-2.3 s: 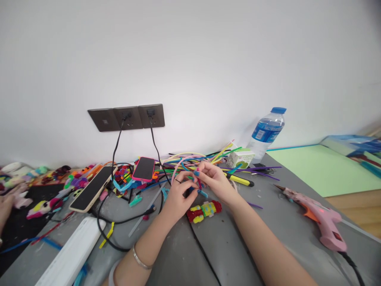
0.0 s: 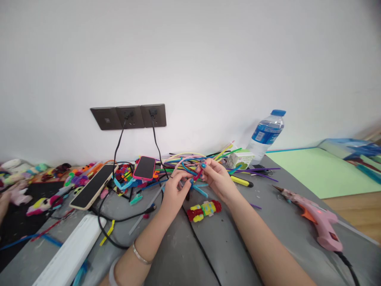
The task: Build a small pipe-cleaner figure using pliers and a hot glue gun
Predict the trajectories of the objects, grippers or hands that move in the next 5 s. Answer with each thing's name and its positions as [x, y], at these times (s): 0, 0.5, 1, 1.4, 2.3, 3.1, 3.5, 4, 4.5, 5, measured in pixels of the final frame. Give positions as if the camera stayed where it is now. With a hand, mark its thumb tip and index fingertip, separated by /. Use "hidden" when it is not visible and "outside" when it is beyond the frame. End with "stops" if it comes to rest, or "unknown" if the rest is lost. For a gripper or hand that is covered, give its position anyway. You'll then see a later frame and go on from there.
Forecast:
short magenta pipe cleaner: [196, 176] [203, 189] [197, 183] [195, 186] [189, 176] [192, 176] [192, 177] [187, 176] [194, 177] [199, 177]
left hand: [189, 180]/[192, 179] [192, 178]/[193, 178] [186, 178]/[188, 178] [184, 176]/[186, 177] [183, 174]/[186, 176] [187, 179]/[189, 182] [189, 178]/[189, 181] [183, 172]/[183, 176] [192, 180]/[191, 181] [196, 186]/[196, 185]
right hand: [202, 164]/[205, 168] [191, 182]/[195, 179] [194, 175]/[196, 182] [190, 179]/[193, 185] [193, 174]/[191, 177] [197, 175]/[196, 179] [196, 174]/[195, 178] [190, 178]/[191, 183] [197, 172]/[194, 176] [200, 172]/[195, 168]

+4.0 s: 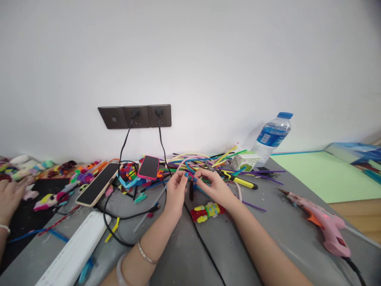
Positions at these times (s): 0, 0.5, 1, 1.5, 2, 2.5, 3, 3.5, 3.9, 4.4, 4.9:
short magenta pipe cleaner: [192, 176] [199, 178] [203, 177] [201, 180] [198, 174] [192, 176] [192, 174] [202, 178] [202, 178] [202, 185] [199, 176]
left hand: [188, 172]/[188, 176] [196, 181]/[196, 182] [200, 186]/[201, 185] [201, 188]/[200, 189] [190, 178]/[191, 179] [187, 176]/[186, 179] [182, 170]/[186, 173] [199, 184]/[200, 181] [200, 185]/[199, 185] [203, 191]/[201, 193] [196, 183]/[195, 184]
right hand: [195, 178]/[196, 183] [202, 173]/[199, 176] [205, 172]/[200, 168] [203, 172]/[199, 171] [203, 171]/[207, 175] [197, 177]/[200, 184] [200, 172]/[203, 179] [204, 171]/[203, 170] [205, 171]/[202, 172] [199, 176]/[196, 177] [202, 171]/[203, 172]

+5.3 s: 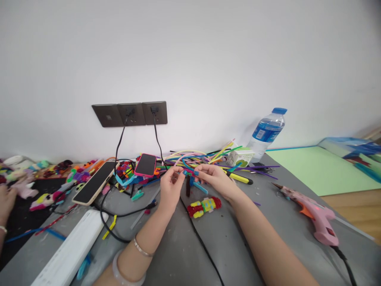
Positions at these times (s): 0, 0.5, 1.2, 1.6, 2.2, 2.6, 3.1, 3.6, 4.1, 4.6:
short magenta pipe cleaner: [189, 170] [193, 170] [197, 179] [199, 181] [191, 169] [206, 154] [205, 155] [201, 158] [199, 162] [199, 162]
red and yellow pipe-cleaner figure: [204, 207] [204, 207] [204, 207] [204, 207] [204, 207] [206, 206] [208, 208] [195, 175] stops
left hand: [185, 171]/[184, 173] [189, 174]/[188, 175] [198, 180]/[196, 182] [199, 180]/[195, 185] [195, 178]/[195, 182] [203, 213]/[199, 205] [204, 213]/[205, 207] [198, 179]/[193, 176] stops
right hand: [193, 172]/[194, 176] [198, 166]/[198, 168] [196, 171]/[197, 175] [193, 173]/[194, 173] [198, 167]/[200, 170] [211, 155]/[212, 158] [210, 156]/[211, 159] [206, 161]/[207, 163] [203, 162]/[203, 165] [202, 162]/[203, 165]

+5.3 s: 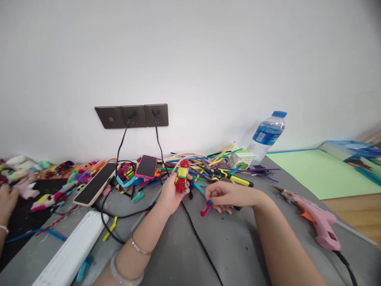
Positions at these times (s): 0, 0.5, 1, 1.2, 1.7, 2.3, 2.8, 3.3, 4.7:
short magenta pipe cleaner: [205, 211] [198, 200] stops
red and yellow pipe-cleaner figure: [182, 176] [183, 177] [183, 177] [184, 178] [184, 178] [183, 177] [179, 174] [182, 177] [172, 173]
left hand: [181, 170]/[187, 172] [179, 168]/[186, 172] [180, 166]/[188, 174] [180, 167]/[188, 174] [181, 168]/[189, 174] [182, 169]/[187, 171] [194, 178]/[187, 175] [195, 181]/[189, 178] [186, 173]/[180, 177]
right hand: [210, 205]/[211, 205] [207, 187]/[209, 189] [213, 167]/[213, 162] [214, 166]/[215, 161] [215, 165]/[218, 161] [210, 169]/[211, 166] [205, 168]/[205, 162] [199, 170]/[200, 169] [190, 181]/[186, 179]

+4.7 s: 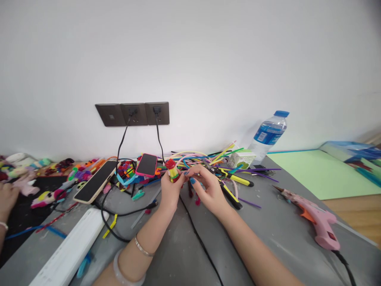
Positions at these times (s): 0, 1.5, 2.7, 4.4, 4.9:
red and yellow pipe-cleaner figure: [173, 172] [174, 170] [180, 172] [196, 183] [193, 180]
pink hot glue gun: [313, 213] [313, 213] [313, 213] [313, 213] [290, 184]
left hand: [187, 172]/[181, 175] [191, 171]/[184, 173] [197, 176]/[189, 175] [208, 196]/[203, 192] [207, 191]/[200, 188]
right hand: [191, 180]/[187, 178] [219, 155]/[213, 165] [292, 162]/[274, 188] [345, 233]/[344, 232] unknown

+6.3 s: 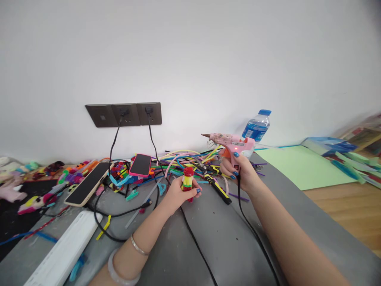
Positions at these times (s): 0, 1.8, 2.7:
pink hot glue gun: [233, 145] [215, 166] [217, 164]
left hand: [203, 191]/[196, 186] [194, 180]/[190, 188] [193, 179]/[189, 186]
right hand: [232, 152]/[220, 155] [217, 173]/[226, 185] [219, 171]/[232, 184]

